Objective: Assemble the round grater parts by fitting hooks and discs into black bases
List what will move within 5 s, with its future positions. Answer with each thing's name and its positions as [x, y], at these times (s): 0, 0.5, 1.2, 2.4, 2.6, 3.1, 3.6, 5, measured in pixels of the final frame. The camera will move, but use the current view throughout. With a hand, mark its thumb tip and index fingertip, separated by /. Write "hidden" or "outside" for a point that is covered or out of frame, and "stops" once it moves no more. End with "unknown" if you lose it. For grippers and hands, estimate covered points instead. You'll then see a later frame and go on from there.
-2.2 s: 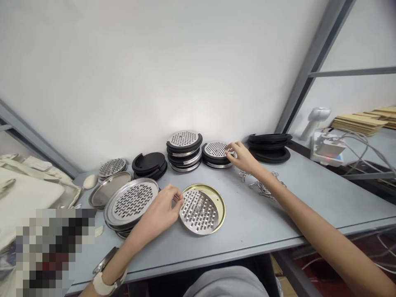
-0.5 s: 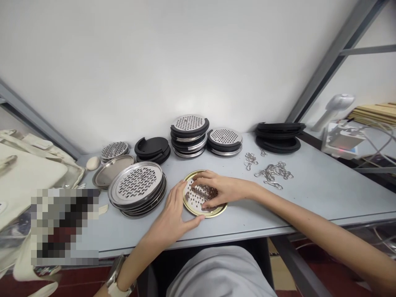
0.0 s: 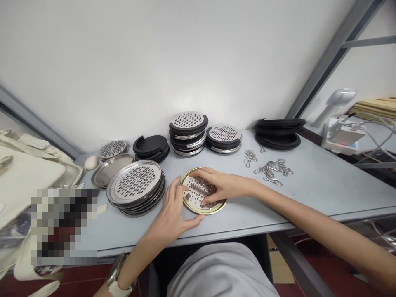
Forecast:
left hand: [200, 214]/[192, 192] [201, 216]/[203, 214] [199, 214]/[202, 219] [199, 214]/[204, 214] stops
right hand: [205, 206]/[189, 178] [208, 179]/[200, 165] [218, 174]/[215, 177] [224, 201]/[208, 174] [221, 203]/[202, 172] [214, 209]/[195, 174] [214, 209]/[195, 174] [210, 204]/[208, 202]

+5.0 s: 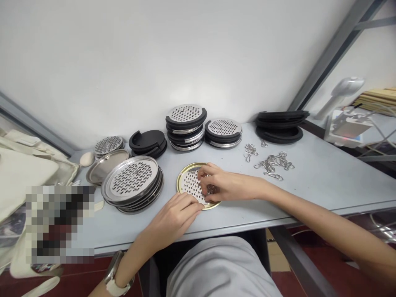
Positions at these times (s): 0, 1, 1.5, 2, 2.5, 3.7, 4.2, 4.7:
perforated silver grater disc: [200, 186] [199, 187] [198, 187] [197, 186] [196, 184] [194, 181] stops
round gold metal tray: [200, 186] [200, 187] [199, 187] [198, 186] [197, 184] [195, 181] stops
left hand: [198, 212]/[205, 210] [195, 213]/[207, 213] [192, 211]/[205, 212] [193, 212]/[205, 210] [192, 210]/[201, 206] [194, 203]/[199, 208] [198, 207]/[204, 201] [195, 210]/[201, 203]
right hand: [208, 200]/[206, 198] [207, 201]/[206, 199] [205, 201]/[205, 200] [206, 198]/[205, 196] [205, 197]/[204, 196] [202, 191]/[198, 191] [200, 193]/[199, 194] [197, 192]/[197, 192]

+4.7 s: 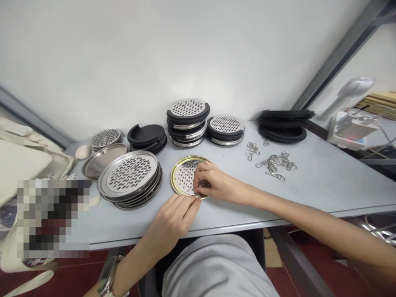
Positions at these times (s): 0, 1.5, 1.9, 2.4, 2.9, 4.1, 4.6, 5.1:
left hand: [194, 208]/[201, 201] [190, 208]/[201, 202] [189, 209]/[201, 204] [189, 208]/[201, 202] [189, 208]/[201, 203] [187, 206]/[200, 200] stops
right hand: [197, 190]/[197, 190] [205, 200]/[188, 165] [206, 201]/[189, 167] [208, 201]/[189, 170] [206, 202]/[190, 181] [199, 187]/[196, 181] [203, 192]/[207, 192] [202, 196]/[208, 197]

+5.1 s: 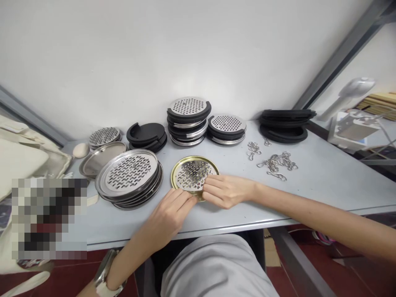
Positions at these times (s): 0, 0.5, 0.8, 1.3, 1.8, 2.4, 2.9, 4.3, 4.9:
perforated silver grater disc: [195, 177] [193, 176] [193, 176] [192, 176] [190, 176] [188, 173] stops
round gold metal tray: [195, 179] [193, 177] [193, 177] [192, 177] [190, 178] [189, 176] stops
left hand: [186, 205]/[199, 201] [190, 204]/[197, 203] [193, 205]/[201, 200] [198, 195]/[200, 174] [201, 190]/[206, 168] [194, 185]/[201, 167] stops
right hand: [203, 196]/[209, 197] [203, 197]/[209, 197] [203, 194]/[208, 195] [202, 194]/[206, 193] [209, 184]/[210, 170] [209, 173]/[208, 169] [204, 171]/[210, 169] [207, 170]/[206, 164] [212, 164]/[206, 168]

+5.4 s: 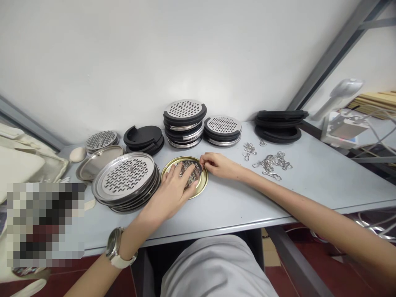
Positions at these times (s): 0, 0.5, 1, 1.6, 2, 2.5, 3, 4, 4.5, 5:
perforated silver grater disc: [183, 175] [183, 174] [183, 174] [184, 178] [185, 178] [188, 180] [192, 181] [192, 181] [194, 182] [195, 183]
round gold metal tray: [184, 177] [184, 177] [185, 175] [185, 177] [185, 177] [188, 177] [191, 181] [196, 184] stops
left hand: [195, 183]/[196, 166] [194, 181]/[194, 166] [194, 179]/[193, 164] [196, 187]/[194, 171] [194, 186]/[192, 172] [192, 179]/[191, 167] [196, 179]/[186, 169] [183, 164]/[178, 168] [186, 166]/[182, 168] [188, 168]/[182, 169]
right hand: [207, 164]/[202, 170] [205, 163]/[202, 170] [207, 162]/[201, 167] [204, 154]/[207, 159] [204, 156]/[208, 162] [202, 164]/[200, 160] [205, 164]/[199, 158] stops

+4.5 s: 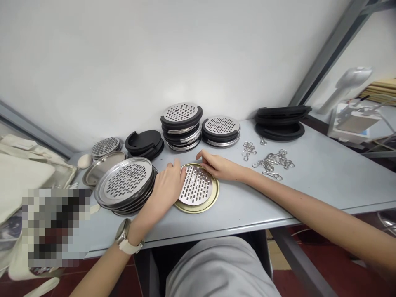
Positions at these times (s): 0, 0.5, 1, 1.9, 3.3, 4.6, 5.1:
perforated silver grater disc: [192, 185] [193, 186] [197, 189] [200, 191] [199, 190] [204, 191] [206, 192]
round gold metal tray: [195, 188] [195, 187] [198, 189] [201, 191] [202, 191] [206, 190] [208, 191]
left hand: [184, 169]/[180, 171] [186, 171]/[181, 171] [179, 178]/[181, 183] [179, 189]/[187, 182] [178, 201]/[183, 202] [189, 193]/[187, 188] [189, 194]/[186, 188]
right hand: [203, 165]/[197, 161] [203, 165]/[197, 161] [202, 165]/[198, 161] [191, 183]/[186, 180] [195, 207]/[180, 183] [201, 164]/[197, 167] [202, 164]/[197, 167]

